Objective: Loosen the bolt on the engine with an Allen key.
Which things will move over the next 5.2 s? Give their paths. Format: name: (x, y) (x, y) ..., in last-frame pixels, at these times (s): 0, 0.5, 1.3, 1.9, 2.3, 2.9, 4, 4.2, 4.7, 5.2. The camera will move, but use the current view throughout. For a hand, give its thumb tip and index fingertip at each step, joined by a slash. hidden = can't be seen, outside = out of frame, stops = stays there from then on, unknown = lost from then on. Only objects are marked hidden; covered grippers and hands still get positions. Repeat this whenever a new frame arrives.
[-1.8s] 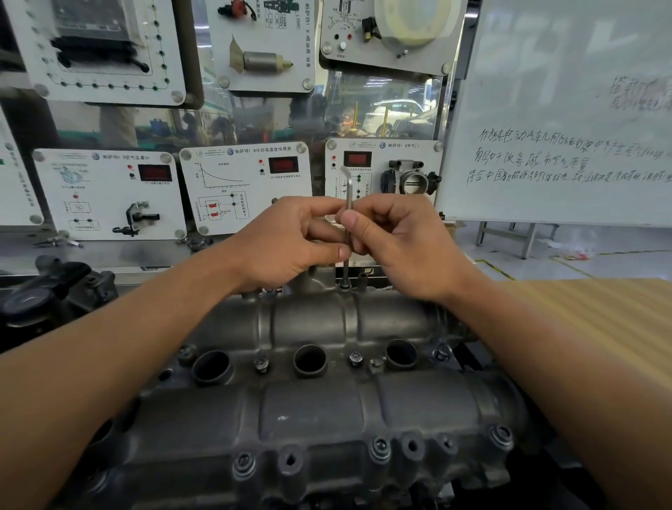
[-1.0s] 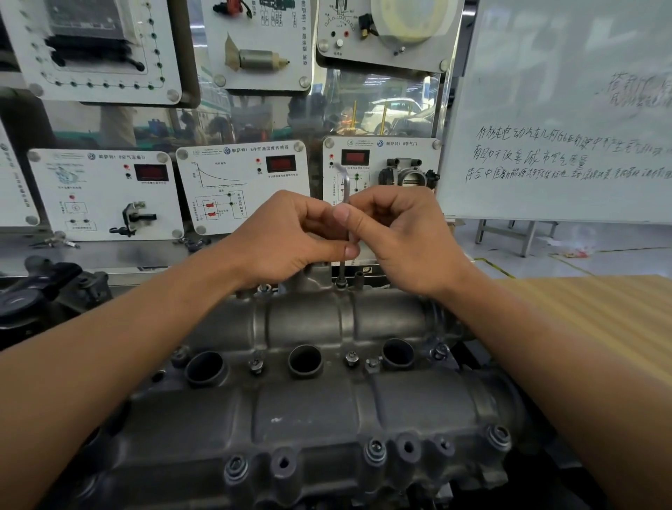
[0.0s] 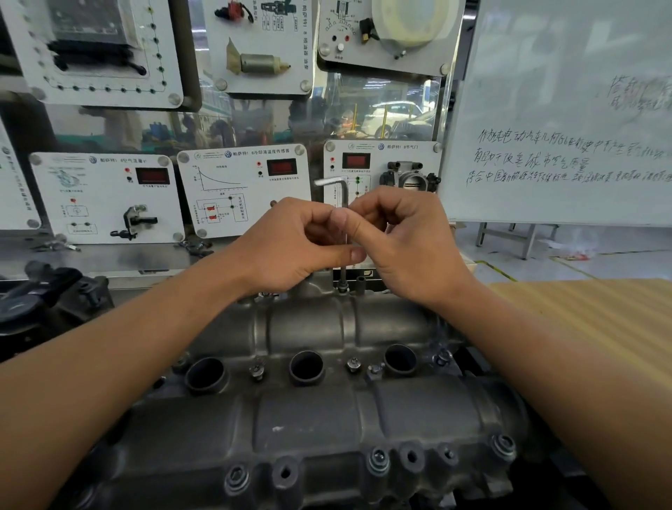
left hand: (360, 256)/(359, 242) (353, 257)/(363, 238) (344, 252)/(358, 240) (353, 252)/(363, 235) (360, 249)/(343, 244) (356, 252)/(359, 239) (345, 254)/(362, 243) (362, 250)/(361, 239) (364, 251)/(354, 240) (363, 254)/(360, 238)
right hand: (337, 215)/(341, 224) (334, 217)/(339, 216) (342, 214)/(332, 219) (340, 216)/(336, 219) (336, 211)/(344, 214) (336, 210)/(341, 207) (345, 209)/(332, 214) (334, 209)/(339, 213) stops

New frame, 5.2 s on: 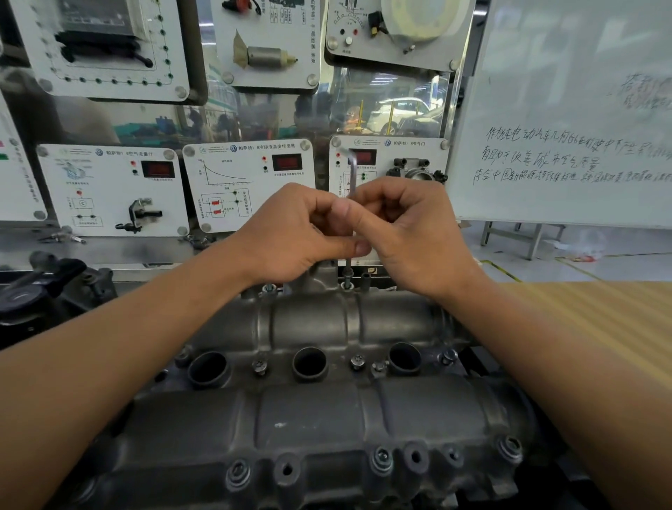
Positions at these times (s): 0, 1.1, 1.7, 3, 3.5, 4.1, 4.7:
silver L-shaped Allen key: (351, 218) (431, 180) (432, 223) (434, 225) (434, 230) (440, 230) (433, 225)
left hand: (369, 250)/(366, 234) (361, 284)/(375, 259) (430, 258)/(432, 249) (436, 266)/(440, 265) (449, 253)/(450, 249) (430, 247)/(439, 262) (443, 246)/(443, 263)
right hand: (340, 203)/(344, 211) (433, 155)/(418, 183) (433, 205)/(436, 233) (434, 169)/(454, 203) (423, 201)/(404, 201) (417, 160)/(434, 197) (450, 164)/(421, 176)

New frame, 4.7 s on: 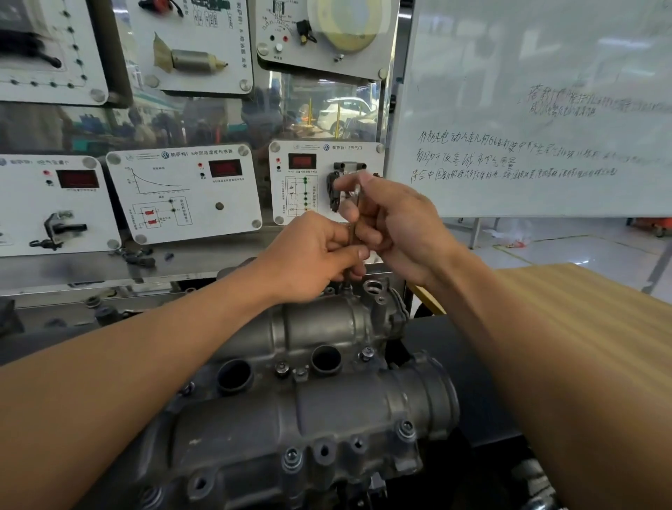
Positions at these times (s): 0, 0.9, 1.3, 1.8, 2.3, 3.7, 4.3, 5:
left hand: (362, 251)/(362, 267) (358, 246)/(362, 258) (362, 254)/(354, 268) (363, 252)/(354, 267) (357, 253)/(355, 261) (362, 255)/(348, 250) (358, 248)/(365, 247) (354, 249)/(364, 246)
right hand: (360, 177)/(335, 190) (331, 186)/(339, 211) (350, 175)/(337, 181) (330, 194)/(334, 206) (338, 183)/(336, 201) (343, 226)/(349, 222) (349, 219)/(345, 214) (355, 218)/(340, 205)

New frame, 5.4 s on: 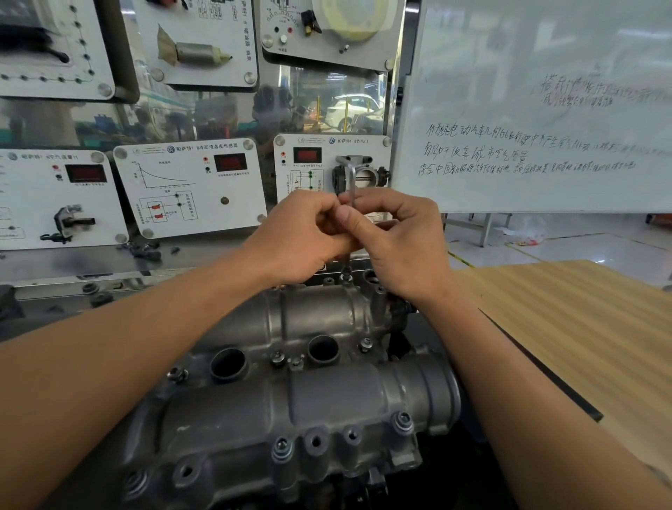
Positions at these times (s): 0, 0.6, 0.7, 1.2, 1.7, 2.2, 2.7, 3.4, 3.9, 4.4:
left hand: (357, 244)/(354, 237) (359, 244)/(351, 237) (357, 239)/(354, 234) (367, 249)/(346, 249) (362, 240)/(360, 241) (356, 232)/(365, 235) (354, 236)/(366, 234) (355, 232)/(371, 229) (357, 234)/(351, 230) (358, 274)/(349, 269)
right hand: (342, 213)/(341, 210) (342, 208)/(341, 208) (346, 206)/(337, 199) (343, 204)/(346, 206) (347, 200)/(343, 199) (350, 202)/(339, 200) (353, 205)/(343, 206) (351, 196)/(342, 191) (346, 199)/(340, 201) (349, 190)/(354, 223)

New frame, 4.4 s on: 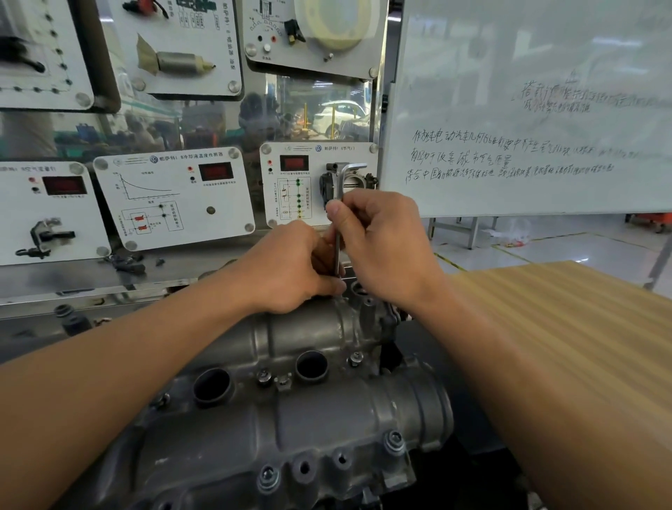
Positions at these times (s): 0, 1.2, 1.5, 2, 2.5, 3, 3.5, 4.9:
silver L-shaped Allen key: (338, 223) (377, 216) (407, 325) (400, 349) (406, 355) (400, 357) (403, 360) (413, 377)
steel socket-head bolt: (394, 440) (394, 440) (394, 440) (395, 442) (396, 445) (397, 445) (397, 449) (402, 459)
left hand: (347, 285)/(338, 280) (351, 286)/(350, 282) (360, 292)/(376, 254) (401, 415)/(414, 424) (407, 422)/(419, 408) (403, 407)/(432, 400) (402, 393)/(425, 404) (413, 400)/(422, 402)
right hand: (334, 201)/(340, 234) (380, 185)/(357, 209) (403, 290)/(378, 300) (394, 330)/(384, 358) (399, 259)/(380, 284) (387, 269)/(352, 272) (397, 277)/(350, 274) (389, 286)/(415, 312)

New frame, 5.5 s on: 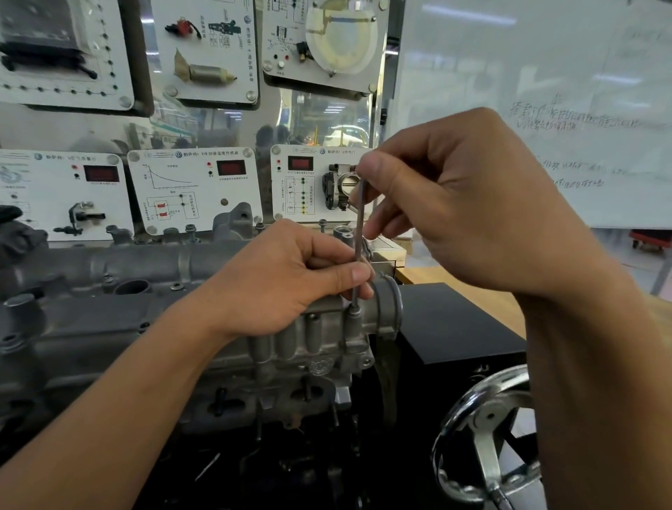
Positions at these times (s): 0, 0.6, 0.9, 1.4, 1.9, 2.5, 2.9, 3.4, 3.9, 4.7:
left hand: (367, 269)/(375, 278) (372, 275)/(374, 291) (372, 279)/(372, 293) (370, 274)/(370, 290) (374, 277)/(371, 292) (376, 276)/(374, 291) (361, 253)/(384, 248) (364, 258)/(377, 270) (370, 265)/(375, 279) (370, 268)/(364, 274)
right hand: (368, 155)/(370, 204) (356, 150)/(340, 174) (333, 144)/(331, 184) (352, 173)/(334, 187) (374, 144)/(359, 189) (383, 150)/(357, 119) (384, 147)/(361, 122) (323, 142)/(323, 173) (356, 142)/(346, 200) (378, 153)/(357, 195)

